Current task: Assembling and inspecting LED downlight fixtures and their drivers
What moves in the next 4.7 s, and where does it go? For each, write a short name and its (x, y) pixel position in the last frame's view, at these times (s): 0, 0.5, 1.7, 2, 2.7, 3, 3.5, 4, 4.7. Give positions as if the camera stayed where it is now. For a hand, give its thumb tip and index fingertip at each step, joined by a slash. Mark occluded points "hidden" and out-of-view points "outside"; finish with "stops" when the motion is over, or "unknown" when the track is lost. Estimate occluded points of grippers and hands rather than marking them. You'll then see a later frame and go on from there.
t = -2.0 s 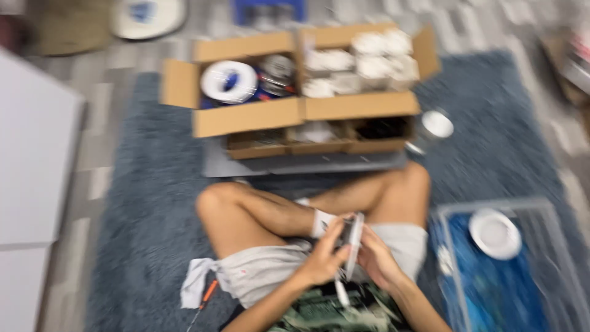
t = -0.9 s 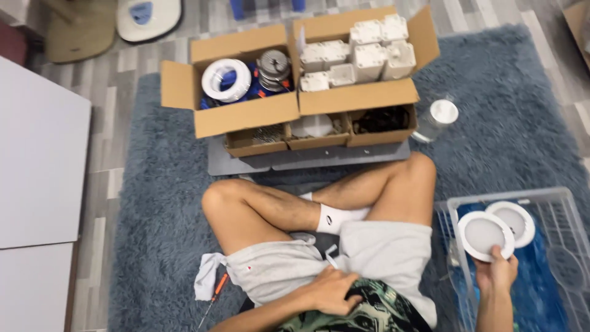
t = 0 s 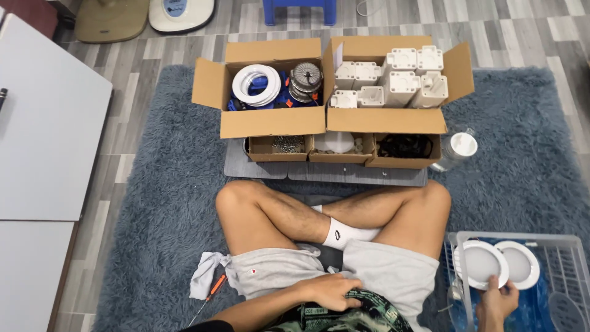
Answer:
white plastic trim ring: (256, 84) (256, 84) (256, 84) (256, 84) (264, 75) (269, 84) (309, 111) (305, 123) (337, 145)
frosted diffuser disc: (334, 142) (334, 142) (334, 142) (334, 142) (334, 142) (338, 140) (345, 135) (353, 131) (339, 145)
left hand: (355, 304)/(356, 293) (350, 281)/(344, 272) (361, 308)/(371, 311) (309, 157)/(310, 157) (274, 93)/(269, 80) (271, 93)/(255, 74) (292, 124)/(283, 105) (291, 135)/(280, 114) (321, 158)/(314, 134)
right hand: (493, 276)/(505, 276) (509, 271)/(513, 276) (406, 205)/(416, 197) (401, 202)/(403, 201) (342, 149)/(339, 142) (325, 139)/(330, 140) (328, 138)/(336, 134) (362, 133)/(352, 119) (346, 142)/(350, 126)

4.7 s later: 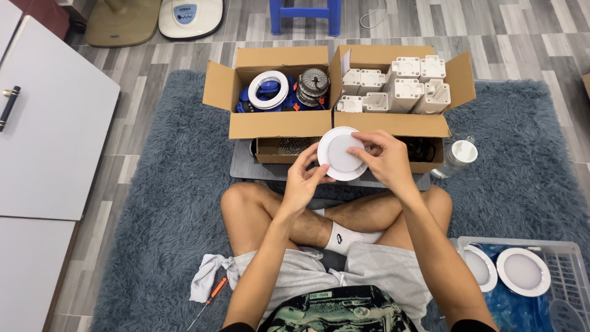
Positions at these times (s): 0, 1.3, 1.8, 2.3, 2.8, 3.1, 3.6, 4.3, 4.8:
white plastic trim ring: (343, 153) (345, 131) (342, 131) (348, 128) (349, 129) (349, 129) (349, 129) (350, 131) (359, 134)
frosted diffuser disc: (344, 153) (347, 130) (344, 130) (351, 127) hidden hidden hidden hidden hidden
grey finned LED housing with orange clips: (313, 81) (316, 80) (313, 74) (327, 141) (361, 122) (356, 118) (350, 123) (351, 127) (359, 131)
left hand: (326, 165)/(319, 143) (321, 101)/(312, 66) (319, 86)/(303, 59) (335, 162)/(317, 126) (348, 139)/(339, 99) (344, 121)/(340, 110) (339, 126)/(337, 114) (338, 145)/(348, 112) (350, 150)/(358, 114)
right hand: (351, 151)/(354, 135) (355, 119)/(353, 115) (356, 121)/(355, 116) (362, 129)/(357, 120) (369, 127)/(368, 110) (363, 120)/(363, 108) (358, 125)/(356, 113) (356, 132)/(357, 118) (358, 130)/(360, 118)

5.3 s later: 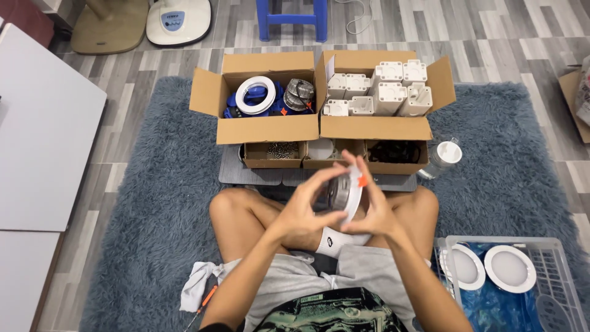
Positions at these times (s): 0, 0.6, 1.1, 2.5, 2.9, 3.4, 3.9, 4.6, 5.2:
white plastic trim ring: (353, 194) (352, 226) (353, 228) (464, 240) (522, 264) (534, 280) (504, 265) stops
frosted diffuser disc: hidden hidden hidden (463, 242) (521, 264) (534, 280) (504, 265) stops
grey finned LED housing with orange clips: (339, 192) (341, 229) (342, 228) hidden hidden hidden hidden hidden hidden
white plastic trim ring: (255, 95) (255, 95) (255, 95) (255, 95) (255, 95) (255, 95) (248, 86) (255, 89) (281, 114)
left hand: (346, 218)/(345, 171) (343, 250)/(349, 209) (347, 235)/(348, 209) (371, 247)/(377, 234) (362, 253)/(368, 239) (349, 228)/(353, 216) (270, 103)/(268, 97) (268, 98)/(263, 85) (264, 121)/(262, 101)
right hand: (338, 230)/(359, 156) (343, 265)/(355, 191) (349, 248)/(355, 198) (476, 248)/(479, 246) (538, 277)/(539, 279) (540, 292)/(542, 295) (487, 233)/(492, 231) (301, 156)/(308, 156) (294, 160)/(309, 151)

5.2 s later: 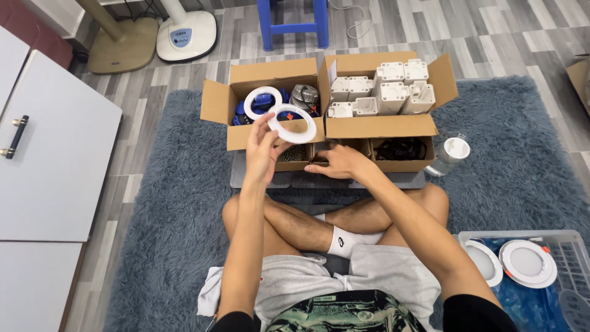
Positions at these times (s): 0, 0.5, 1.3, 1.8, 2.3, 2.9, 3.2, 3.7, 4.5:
white plastic trim ring: (291, 124) (298, 145) (329, 172) (337, 177) (341, 177) (327, 130) stops
frosted diffuser disc: hidden (332, 146) (337, 168) (338, 177) (341, 177) (326, 129) stops
left hand: (276, 132)/(273, 113) (280, 153)/(279, 137) (314, 190)/(306, 159) (323, 197)/(317, 165) (333, 190)/(322, 163) (316, 129)/(305, 116) (317, 127)/(308, 121) (341, 192)/(344, 185) (349, 210)/(345, 213)
right hand: (306, 167)/(320, 158) (340, 146)/(335, 146) (347, 163)/(351, 152) (345, 170)/(349, 162) (346, 172)/(355, 158) (365, 220)/(367, 210) (365, 246)/(365, 237) (356, 237)/(359, 227) (351, 210)/(357, 216)

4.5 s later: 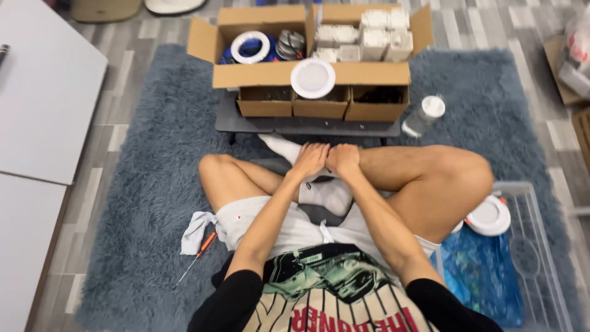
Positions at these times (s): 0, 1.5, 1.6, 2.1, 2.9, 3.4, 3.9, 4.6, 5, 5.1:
grey finned LED housing with orange clips: (290, 42) (290, 42) (290, 42) (293, 33) (294, 21) (312, 65) (319, 78) (321, 64) (314, 67) (314, 69)
left hand: (330, 150)/(326, 157) (316, 182)/(318, 170) (320, 165)/(324, 155) (295, 20)/(293, 11) (304, 15)/outside (322, 60)/(303, 21) (315, 72)/(303, 33) (307, 46)/(305, 32) (305, 52)/(302, 42) (304, 54)/(302, 45)
right hand: (333, 155)/(338, 163) (303, 240)/(307, 242) (311, 233)/(314, 236) (318, 173)/(321, 176) (317, 185)/(323, 181) (339, 83)/(334, 73) (322, 63)/(316, 70) (328, 51)/(328, 34) (322, 50)/(319, 39) (321, 53)/(317, 41)

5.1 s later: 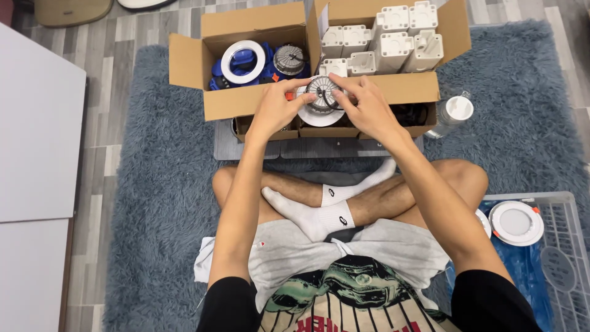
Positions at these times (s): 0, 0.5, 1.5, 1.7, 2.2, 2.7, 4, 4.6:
white plastic trim ring: (321, 108) (321, 108) (329, 104) (331, 103) (347, 165) (345, 200) (346, 206) (400, 213)
grey finned LED housing with orange clips: (323, 94) (320, 98) (327, 101) (327, 101) (330, 164) (333, 200) (336, 203) hidden
left hand: (316, 98)/(311, 84) (313, 103)/(308, 89) (325, 123)/(327, 82) (329, 124)/(329, 82) (341, 191)/(330, 142) (345, 224)/(338, 175) (347, 229)/(339, 185) (364, 231)/(365, 199)
right hand: (336, 95)/(329, 78) (333, 101)/(327, 84) (333, 103)/(328, 87) (335, 103)/(330, 86) (341, 212)/(341, 124) (337, 239)/(341, 156) (347, 219)/(343, 173) (410, 210)/(412, 194)

